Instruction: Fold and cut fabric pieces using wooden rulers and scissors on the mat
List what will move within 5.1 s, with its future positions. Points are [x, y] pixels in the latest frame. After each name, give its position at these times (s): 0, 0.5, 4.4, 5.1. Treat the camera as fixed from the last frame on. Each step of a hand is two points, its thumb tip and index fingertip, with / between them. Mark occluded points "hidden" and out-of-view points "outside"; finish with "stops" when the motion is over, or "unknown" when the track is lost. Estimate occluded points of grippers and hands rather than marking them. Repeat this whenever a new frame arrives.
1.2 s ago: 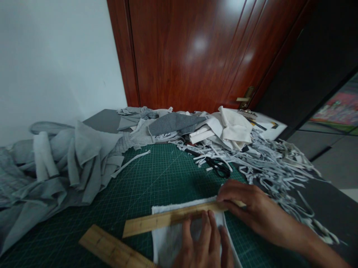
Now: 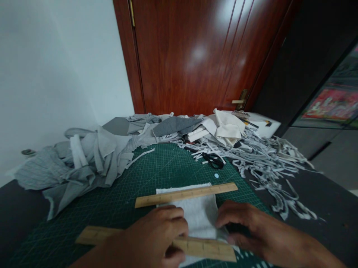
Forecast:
wooden ruler: [178, 245] [173, 246] [163, 248] [166, 252]
left hand: [175, 259]/[178, 255] outside/[185, 251] outside outside
right hand: [231, 240]/[218, 233] [231, 248]/[214, 238] [210, 255]/[203, 249] [209, 258]/[199, 248]

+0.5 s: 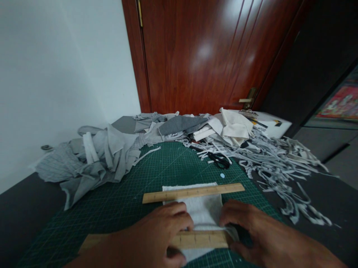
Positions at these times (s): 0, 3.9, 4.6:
wooden ruler: [179, 240] [170, 242] [172, 246]
left hand: [178, 262]/[191, 246] [159, 267]/[169, 263] outside
right hand: [237, 246]/[220, 236] [216, 252]/[209, 246] [215, 255]/[204, 244]

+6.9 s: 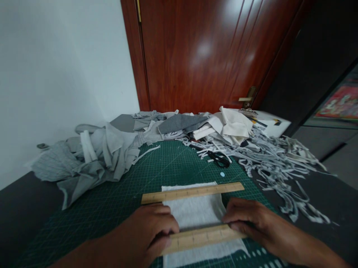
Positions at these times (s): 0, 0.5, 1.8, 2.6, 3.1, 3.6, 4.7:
wooden ruler: [176, 243] [175, 246] [185, 239] [186, 239] [187, 240] [183, 243] [227, 235]
small blue tailor's chalk: [222, 174] [222, 174] [222, 174] [222, 174] [222, 174] hidden [169, 267]
left hand: [168, 241]/[175, 248] [161, 246]/[174, 244] unknown
right hand: [231, 222]/[232, 237] [230, 225]/[233, 239] [240, 237]/[230, 233] [238, 232]/[234, 237] [231, 196]/[224, 197] [223, 175]/[222, 177] [182, 256]/[175, 267]

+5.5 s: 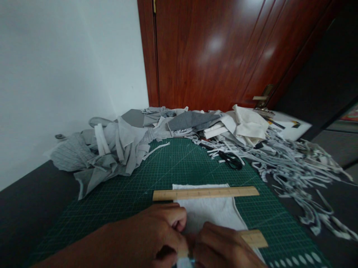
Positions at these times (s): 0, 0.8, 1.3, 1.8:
wooden ruler: [252, 239] [197, 243] stops
small blue tailor's chalk: [192, 261] [229, 254] [256, 248] hidden
left hand: [167, 258]/[165, 261] [172, 250]/[181, 260] [168, 249]/[182, 255] [167, 251]/[184, 256]
right hand: [199, 250]/[198, 266] [238, 252]/[232, 264] [263, 250]/[260, 261] [257, 253]/[249, 262]

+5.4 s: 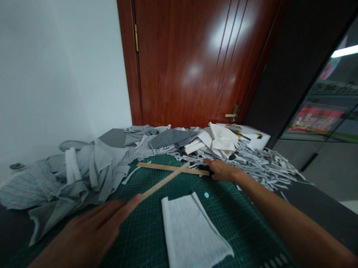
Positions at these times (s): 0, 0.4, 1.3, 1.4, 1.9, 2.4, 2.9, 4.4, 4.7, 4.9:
wooden ruler: [147, 194] [130, 179] [102, 203] stops
light grey fabric piece: [191, 231] [191, 231] [176, 205] [170, 198] [162, 187] [164, 192] [170, 196] [111, 159] [110, 160] [109, 162]
black scissors: [204, 167] [204, 164] [220, 137] [219, 138] [170, 169] [172, 167] [176, 165] [135, 196] [136, 196] [135, 194]
left hand: [113, 216]/[135, 196] [139, 200]/[147, 182] [174, 194]/[179, 192] [178, 190]/[175, 188] [173, 184]/[166, 174] [164, 181]/[156, 166] [177, 208]/[181, 183] [132, 160]/[122, 134] [136, 162]/[127, 136] [139, 166]/[130, 137]
right hand: [207, 176]/[205, 168] [204, 171]/[203, 165] [215, 149]/[212, 144] [210, 150]/[210, 142] [166, 188]/[180, 176] [174, 187]/[182, 176] [175, 183]/[184, 174] [152, 251]/[154, 221] [151, 252]/[154, 222] [156, 241]/[158, 217]

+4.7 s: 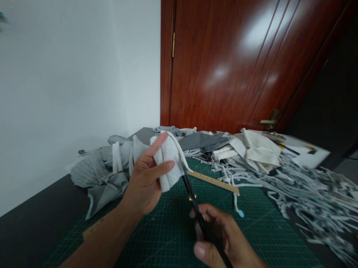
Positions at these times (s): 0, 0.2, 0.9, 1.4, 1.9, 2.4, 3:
left hand: [179, 162]/[167, 134] [182, 167]/[170, 135] [183, 166]/[171, 137] [188, 171]/[175, 139] [187, 172]/[174, 138] [187, 171]/[173, 138] [182, 167]/[172, 138]
right hand: [193, 263]/[188, 227] [197, 251]/[192, 222] [198, 261]/[190, 227] [197, 244]/[193, 223] [195, 245]/[194, 229] [193, 242]/[195, 231] [192, 241]/[194, 232]

